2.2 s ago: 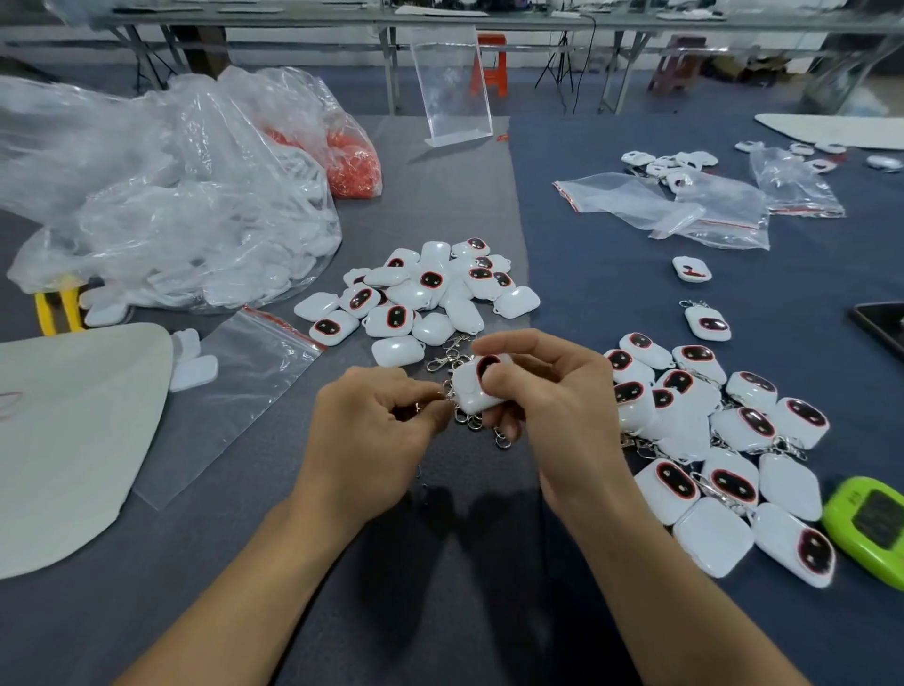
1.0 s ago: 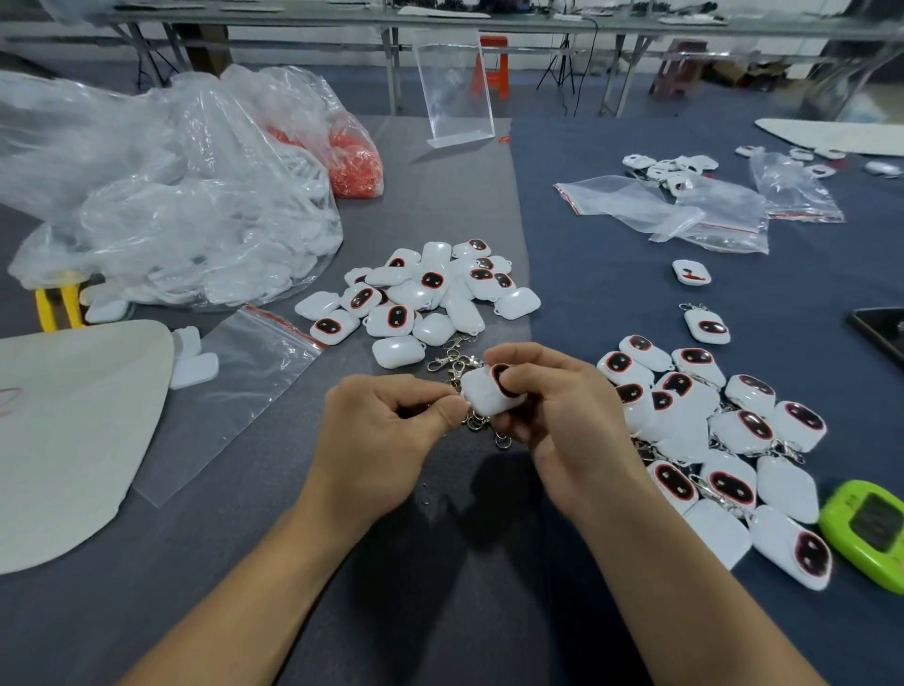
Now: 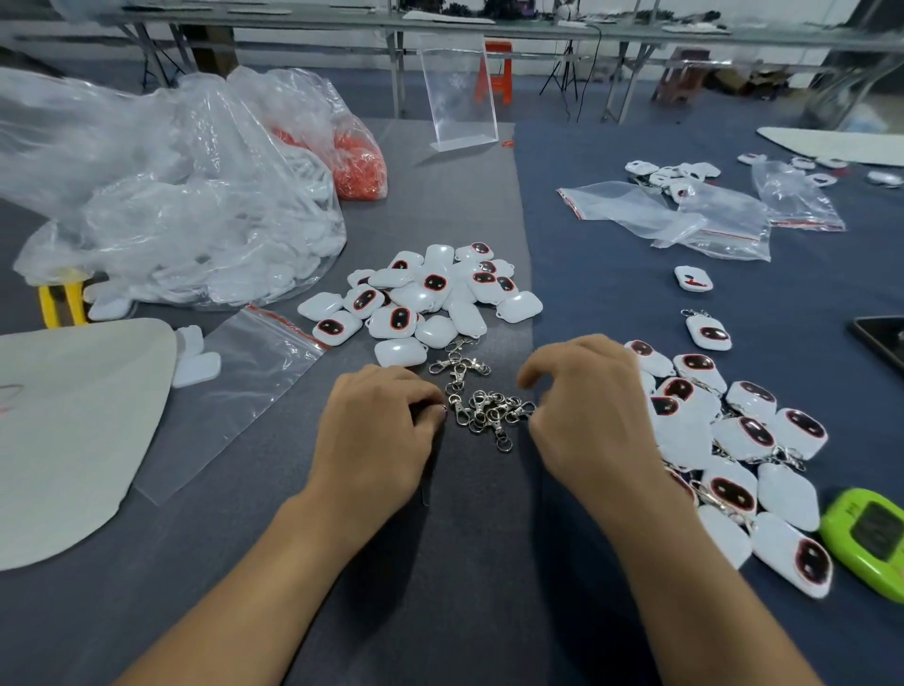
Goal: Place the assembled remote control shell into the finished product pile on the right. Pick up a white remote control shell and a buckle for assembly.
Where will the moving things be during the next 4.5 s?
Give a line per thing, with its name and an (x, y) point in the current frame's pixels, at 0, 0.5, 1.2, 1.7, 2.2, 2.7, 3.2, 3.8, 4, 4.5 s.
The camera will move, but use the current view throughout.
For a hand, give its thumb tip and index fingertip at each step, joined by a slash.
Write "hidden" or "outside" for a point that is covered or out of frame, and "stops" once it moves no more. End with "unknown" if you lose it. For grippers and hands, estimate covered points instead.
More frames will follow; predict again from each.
white remote shell with red-black button panel: (468, 318) (456, 316) (509, 331) (488, 397) (476, 440) (471, 445) (484, 442) (485, 446) (487, 435) (465, 417)
silver metal keychain buckle: (446, 405) (422, 413) (435, 391) (437, 387) (448, 386) (449, 389) (451, 398) (447, 406) (429, 407) hidden
left hand: (439, 407)/(445, 403) (423, 366)/(421, 367) (442, 399)/(437, 378) (430, 391)/(440, 363) (440, 388)/(446, 359) (442, 393)/(450, 384) (446, 401)/(451, 396) (439, 412)/(448, 408) (435, 408)/(442, 404) (466, 427)/(449, 424)
right hand: (556, 411)/(518, 382) (461, 347)/(454, 322) (512, 336)/(494, 314) (452, 396)/(462, 391) (455, 387)/(450, 388) (449, 388)/(438, 385) (446, 397)/(439, 392) (449, 404)/(435, 404) (459, 382)/(454, 382) (464, 407)/(456, 396)

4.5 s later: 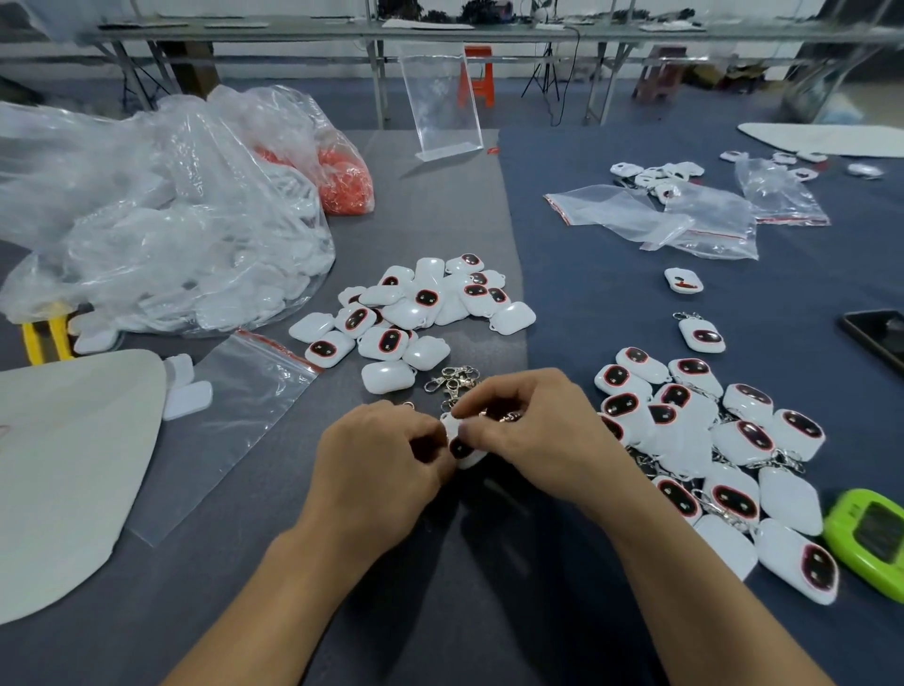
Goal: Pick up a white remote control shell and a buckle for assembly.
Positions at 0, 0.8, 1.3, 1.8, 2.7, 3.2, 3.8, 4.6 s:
white remote shell with red-black button panel: (463, 440) (466, 414) (477, 424) (474, 436) (490, 411) (474, 418) (496, 413) (578, 474)
silver metal keychain buckle: hidden hidden (450, 443) (446, 445) (453, 416) (440, 428) (460, 419) (540, 483)
left hand: (465, 446)/(447, 443) (456, 452)/(458, 446) (454, 447)/(456, 440) (448, 446)/(454, 437) (460, 418)/(454, 409) (437, 434)/(436, 441) (462, 423)/(469, 437) (540, 488)/(527, 513)
right hand: (462, 426)/(453, 415) (461, 410)/(458, 409) (483, 418)/(466, 419) (481, 430)/(463, 436) (491, 415)/(465, 415) (476, 418)/(458, 419) (499, 415)/(473, 414) (571, 464)/(561, 471)

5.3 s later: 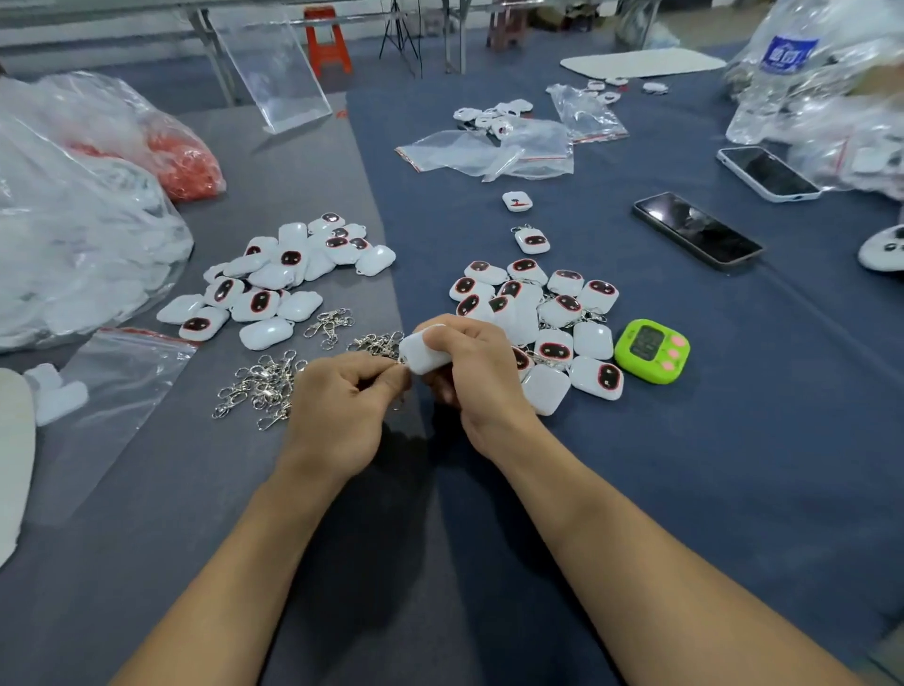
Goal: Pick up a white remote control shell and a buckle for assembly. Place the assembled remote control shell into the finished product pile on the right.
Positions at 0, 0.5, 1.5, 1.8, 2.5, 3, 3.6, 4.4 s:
white remote shell with red-black button panel: (425, 351) (382, 319) (371, 297) (358, 312) (374, 297) (442, 281) (497, 332) (497, 332)
white remote shell with red-black button panel: (374, 260) (374, 260) (374, 260) (374, 260) (374, 260) (374, 260) (362, 247) (376, 312)
silver metal keychain buckle: (401, 365) (358, 337) (351, 313) (345, 334) (353, 323) hidden hidden hidden
left hand: (403, 365)/(405, 393) (364, 335)/(380, 340) (364, 319)/(387, 328) (336, 343)/(334, 367) (344, 321)/(351, 307) (307, 329)/(318, 314) (340, 339)/(342, 329) (332, 331)/(327, 318)
right hand: (426, 340)/(412, 346) (382, 307)/(373, 314) (369, 289)/(356, 297) (364, 301)/(354, 314) (382, 284)/(368, 296) (436, 280)/(453, 302) (364, 295)/(348, 254) (356, 322)/(355, 325)

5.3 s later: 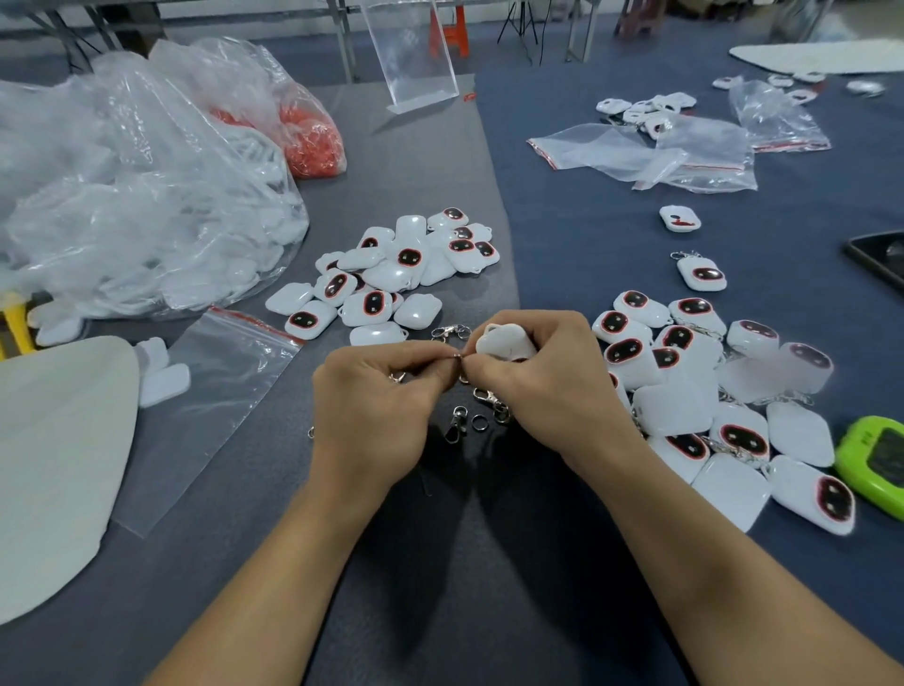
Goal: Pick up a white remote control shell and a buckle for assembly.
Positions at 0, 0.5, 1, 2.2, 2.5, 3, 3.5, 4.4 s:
white remote shell with red-black button panel: (504, 342) (511, 341) (513, 338) (488, 382) (474, 381) (523, 356) (513, 384) (510, 387)
silver metal keychain buckle: (462, 361) (463, 363) (467, 366) (429, 361) (439, 377) (461, 408) stops
left hand: (457, 358)/(462, 342) (457, 362)/(458, 349) (463, 366)/(466, 348) (423, 360)/(410, 361) (426, 380)/(422, 387) (487, 414)/(484, 400) (484, 418)/(502, 386) (485, 420)/(500, 394)
right hand: (468, 361)/(472, 364) (473, 355)/(476, 363) (471, 363)/(469, 366) (479, 394)/(437, 396) (478, 391)/(421, 367) (523, 365)/(511, 338) (506, 383)/(502, 371) (506, 384)/(494, 375)

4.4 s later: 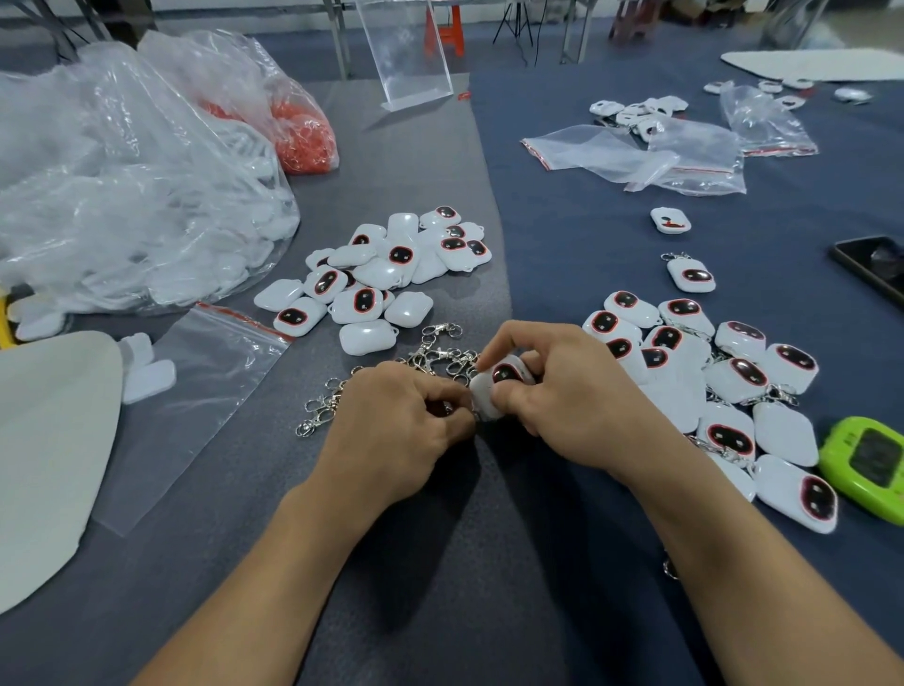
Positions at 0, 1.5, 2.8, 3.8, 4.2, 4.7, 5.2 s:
white remote shell with red-black button panel: (500, 385) (500, 353) (502, 366) (508, 366) (507, 370) (502, 349) (501, 347)
silver metal keychain buckle: (455, 406) (466, 358) (471, 374) (479, 373) (479, 376) (468, 361) (471, 361)
left hand: (474, 418)/(490, 392) (476, 362)/(490, 363) (449, 365)/(459, 373) (460, 355)/(470, 348) (456, 367)/(473, 363) (476, 368)/(485, 349) (478, 361)/(487, 342)
right hand: (495, 382)/(484, 373) (495, 352)/(485, 336) (497, 364)/(478, 353) (499, 355)/(482, 355) (504, 361)/(484, 361) (497, 338)/(487, 329) (497, 340)/(482, 330)

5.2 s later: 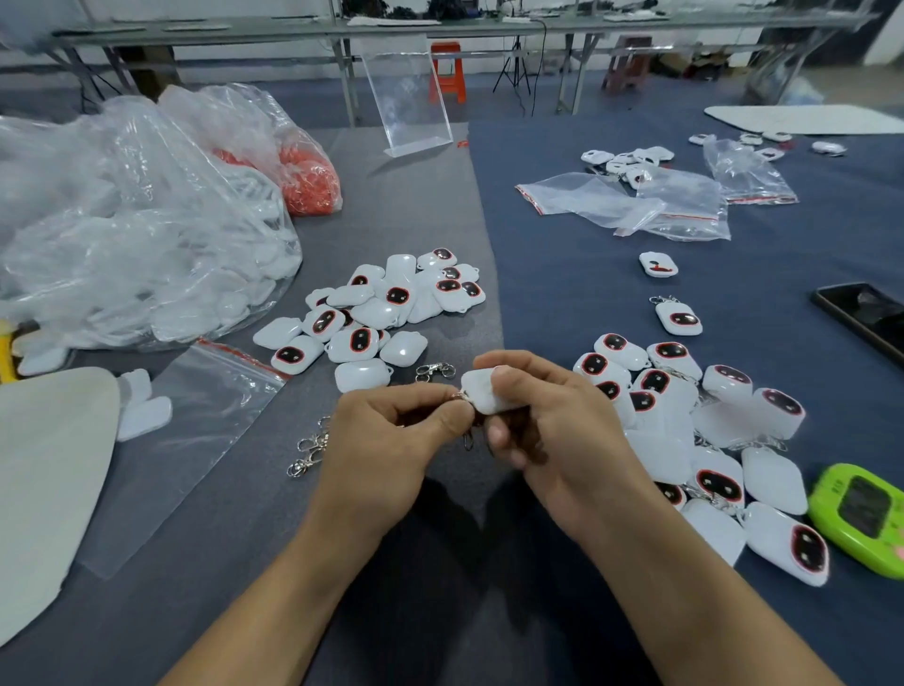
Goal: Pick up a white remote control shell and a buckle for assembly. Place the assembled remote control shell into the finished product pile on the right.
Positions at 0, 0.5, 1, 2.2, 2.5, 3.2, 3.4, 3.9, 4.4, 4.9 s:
white remote shell with red-black button panel: (492, 389) (482, 390) (481, 393) (601, 405) stops
white remote shell: (404, 348) (404, 348) (404, 348) (404, 348) (400, 350) (475, 435) (471, 472) (496, 454) (501, 456) (494, 467)
silver metal keychain buckle: (462, 403) (451, 405) (438, 395) hidden hidden hidden hidden hidden hidden hidden
silver metal keychain buckle: hidden hidden hidden hidden hidden (416, 421) (431, 399) (460, 397) (459, 421) (451, 417)
left hand: (469, 403)/(478, 385) (462, 409)/(473, 396) (452, 433)/(442, 447) (437, 413)/(430, 418) (400, 412)/(419, 406) (420, 391)/(404, 354) (424, 386)/(407, 351) (468, 407)/(460, 380) (460, 409)/(455, 394) (443, 408)/(447, 394)
right hand: (488, 382)/(473, 373) (485, 376)/(472, 366) (463, 393)/(452, 379) (473, 389)/(431, 349) (401, 365)/(398, 340) (466, 390)/(469, 412) (428, 420)/(434, 427) (467, 393)/(451, 387) (456, 405)/(458, 408) (458, 415)/(446, 410)

